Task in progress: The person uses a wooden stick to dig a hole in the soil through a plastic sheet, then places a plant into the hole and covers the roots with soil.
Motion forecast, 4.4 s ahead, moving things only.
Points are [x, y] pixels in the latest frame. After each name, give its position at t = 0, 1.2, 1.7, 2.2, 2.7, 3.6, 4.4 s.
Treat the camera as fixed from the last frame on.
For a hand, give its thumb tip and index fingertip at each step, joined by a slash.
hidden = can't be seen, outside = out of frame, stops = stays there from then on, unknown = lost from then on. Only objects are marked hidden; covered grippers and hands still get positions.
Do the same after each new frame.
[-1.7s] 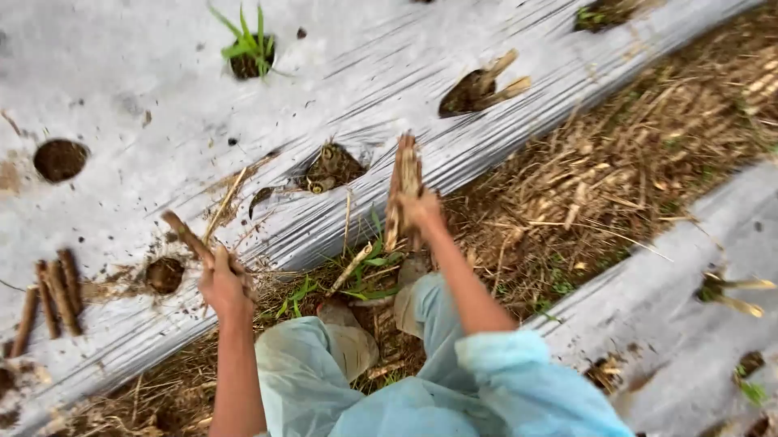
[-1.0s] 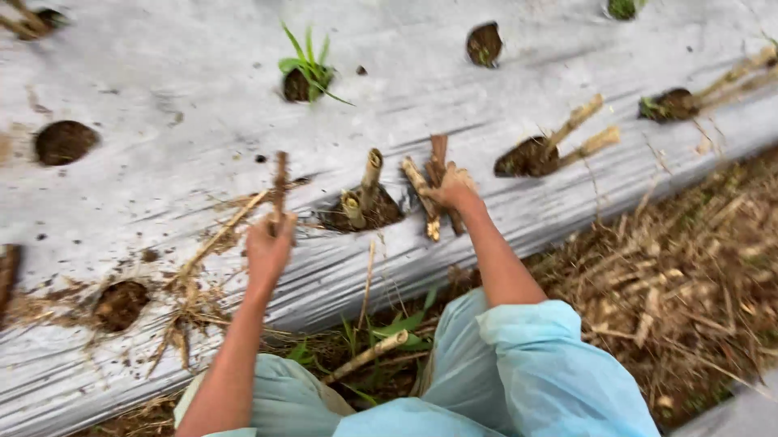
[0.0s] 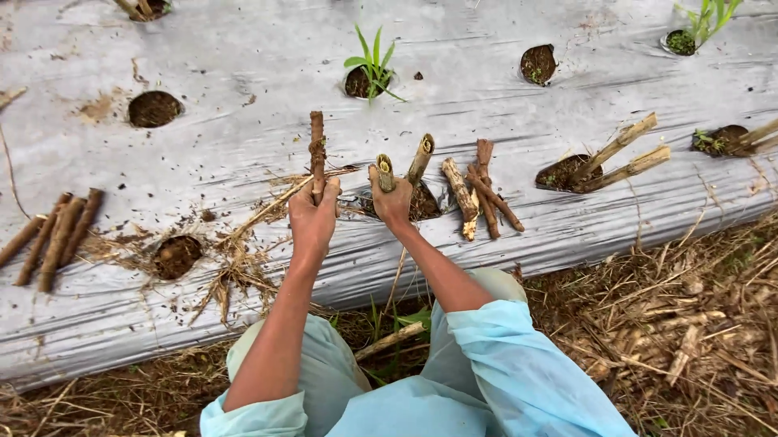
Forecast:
brown wooden digging stick: [317, 158] [241, 151] [319, 160] [380, 218] [375, 218] [364, 202] [355, 206]
dry corn stalk with roots: [385, 176] [402, 201] [472, 188] [462, 235] [447, 249] [478, 233] [481, 253]
left hand: [336, 181]/[339, 198] [267, 171]/[271, 183] [329, 184]/[322, 203] [368, 235]/[365, 237] [371, 231]/[366, 236] [355, 216]/[346, 223] [344, 222]/[335, 230]
right hand: [377, 172]/[388, 201] [378, 192]/[382, 204] [473, 169]/[477, 180] [464, 218]/[452, 236] [444, 235]/[432, 253] [406, 224]/[435, 213] [418, 231]/[431, 224]

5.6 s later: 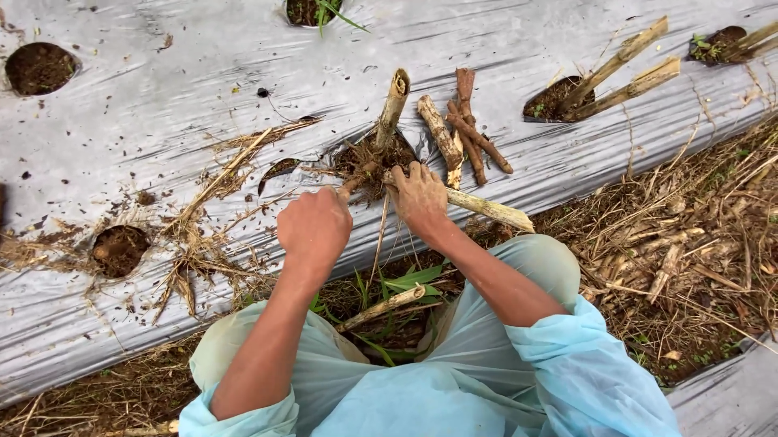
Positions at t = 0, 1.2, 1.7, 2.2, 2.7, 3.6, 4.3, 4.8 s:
brown wooden digging stick: [350, 186] [346, 186] [339, 181] [345, 181] [346, 174] [350, 184] [348, 175] [345, 171]
dry corn stalk with roots: [459, 199] [436, 222] [431, 221] [382, 250] [382, 256] [388, 248] stops
left hand: [338, 205]/[331, 216] [338, 205]/[333, 217] [330, 198]/[325, 209] [329, 210]/[326, 220] [343, 189]/[339, 198] [341, 210]/[339, 219] [351, 199]/[347, 205] [345, 191]/[341, 203]
right hand: [389, 189]/[398, 175] [383, 199]/[385, 187] [382, 198]/[389, 184] [353, 216]/[367, 219] [353, 244]/[365, 227] [358, 228]/[372, 210] [365, 231]/[371, 211] [368, 226]/[372, 202]

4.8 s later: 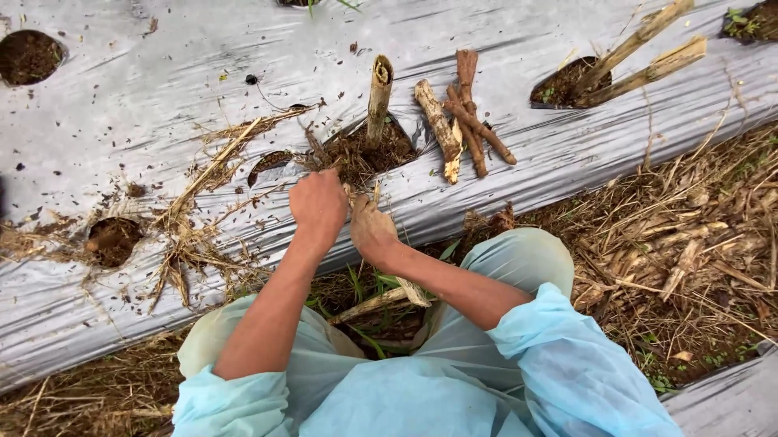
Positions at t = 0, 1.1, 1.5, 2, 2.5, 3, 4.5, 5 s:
brown wooden digging stick: [333, 166] [347, 176] [341, 166] [332, 176] [331, 184] [337, 189] [326, 166] [309, 162]
left hand: [333, 188]/[331, 199] [343, 200]/[342, 211] [342, 192]/[333, 195] [325, 195]/[319, 206] [326, 206]/[325, 218] [329, 212]/[330, 224] [315, 188]/[313, 198] [295, 179]/[296, 184]
right hand: [362, 221]/[366, 196] [358, 224]/[365, 197] [360, 221]/[371, 199] [354, 212]/[370, 210] [353, 221]/[368, 203] [354, 203]/[368, 206] [367, 215]/[365, 215] [375, 225]/[373, 210]

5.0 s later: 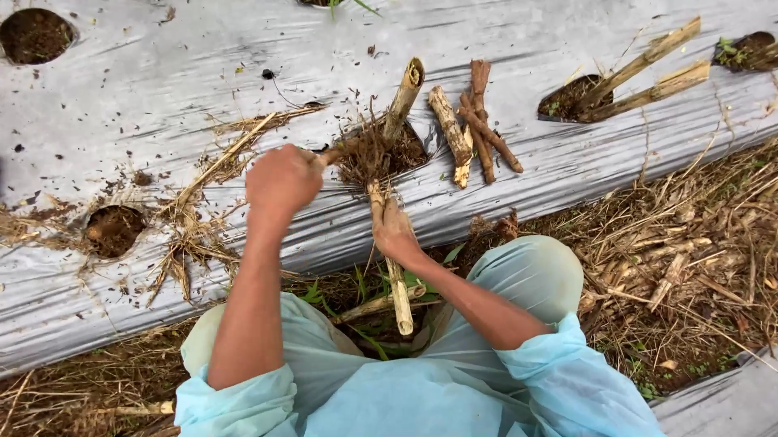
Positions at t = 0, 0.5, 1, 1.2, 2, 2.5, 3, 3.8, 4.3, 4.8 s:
brown wooden digging stick: [328, 157] [329, 150] [325, 176] [351, 174] [334, 136] [339, 105] [316, 98] [313, 123] [269, 126] [341, 141]
dry corn stalk with roots: [390, 252] [397, 252] [386, 240] [393, 234] [556, 243] [587, 297] [583, 284] stops
dry corn stalk with roots: [404, 98] [404, 98] [404, 98] [404, 98] [404, 98] [404, 98] [404, 98] [410, 147] [336, 181] [480, 163]
left hand: [314, 172]/[312, 178] [325, 164]/[325, 168] [309, 198]/[308, 200] [337, 193]/[334, 196] [320, 161]/[316, 161] [333, 114]/[314, 111] [316, 125]/[307, 124] [304, 155]/[301, 152] [261, 155]/[257, 153] [330, 168]/[328, 163]
right hand: [385, 224]/[383, 209] [380, 198]/[380, 205] [378, 193]/[362, 200] [388, 191]/[374, 197] [526, 213]/[531, 228] [624, 262]/[663, 288] [431, 151]/[420, 153] [389, 124]/[390, 148] [317, 161]/[326, 167] [472, 130]/[458, 142]

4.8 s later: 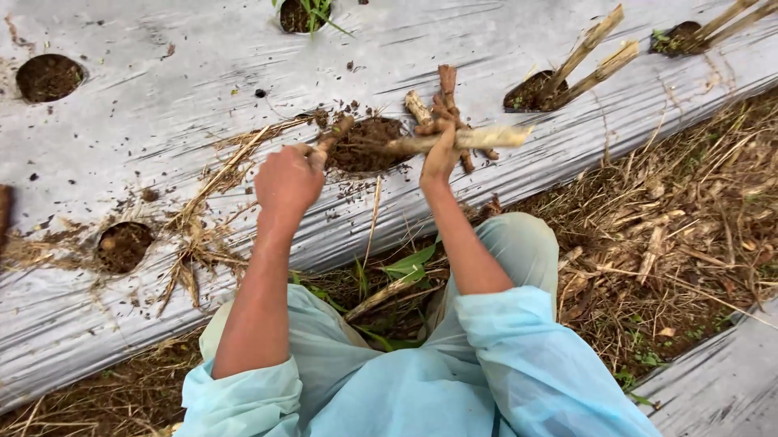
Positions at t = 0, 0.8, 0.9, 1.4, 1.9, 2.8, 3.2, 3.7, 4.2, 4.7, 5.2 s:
brown wooden digging stick: [328, 141] [353, 168] [348, 168] [345, 164] [340, 163] [365, 152] hidden hidden hidden [357, 161] [340, 140]
dry corn stalk with roots: [452, 140] [405, 199] [402, 200] [393, 204] [388, 208] [393, 217] [391, 216] [393, 216] [396, 214] [400, 201] [399, 196]
left hand: [321, 165]/[319, 163] [343, 191]/[338, 201] [340, 189]/[329, 201] [338, 190]/[336, 199] [330, 177]/[321, 186] [364, 168]/[359, 170] [353, 172]/[348, 180] [358, 175]/[356, 182] [340, 165]/[328, 174] [355, 166]/[352, 176] [329, 160]/[314, 168]
right hand: [443, 119]/[432, 131] [381, 183]/[383, 165] [384, 190]/[384, 173] [379, 187]/[384, 173] [369, 197]/[375, 183] [373, 211]/[375, 197] [373, 214]/[371, 198] [372, 211]/[371, 189] [376, 215]/[373, 196] [378, 200]/[374, 184] [385, 204]/[370, 185]

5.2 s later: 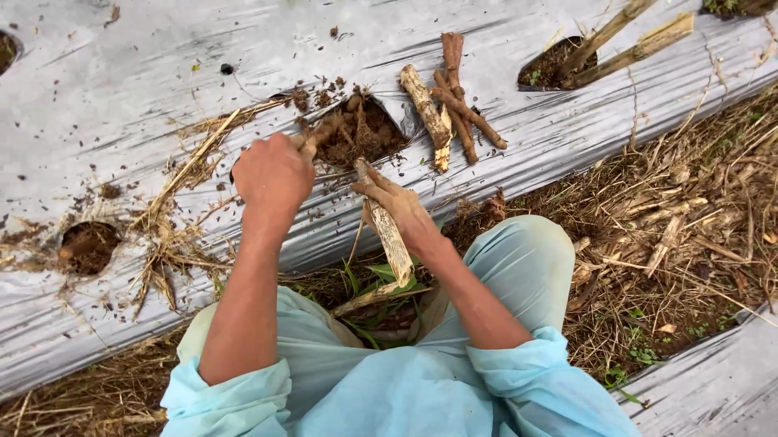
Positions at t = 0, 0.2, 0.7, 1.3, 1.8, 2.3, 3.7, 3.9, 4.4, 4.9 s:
brown wooden digging stick: [319, 135] [309, 136] [345, 147] [350, 145] [354, 143] [329, 143] [329, 136] [329, 154] stops
dry corn stalk with roots: [382, 222] [373, 230] [348, 246] [347, 254] [349, 246] [355, 241] [343, 243] [338, 246] [340, 247] [350, 234]
left hand: [306, 161]/[290, 168] [294, 162]/[291, 162] [342, 164]/[339, 176] [343, 161]/[340, 174] [341, 156]/[336, 163] [314, 161]/[313, 169] [320, 155]/[311, 165] [315, 171]/[311, 189] [325, 169]/[314, 178] [330, 166]/[327, 162]
right hand: [370, 212]/[353, 191] [394, 210]/[357, 207] [362, 220]/[336, 218] [352, 223]/[327, 211] [360, 221]/[344, 220] [363, 218]/[346, 217] [360, 220]/[342, 215] [354, 225]/[341, 219] [354, 229]/[341, 225] [368, 213]/[340, 204]

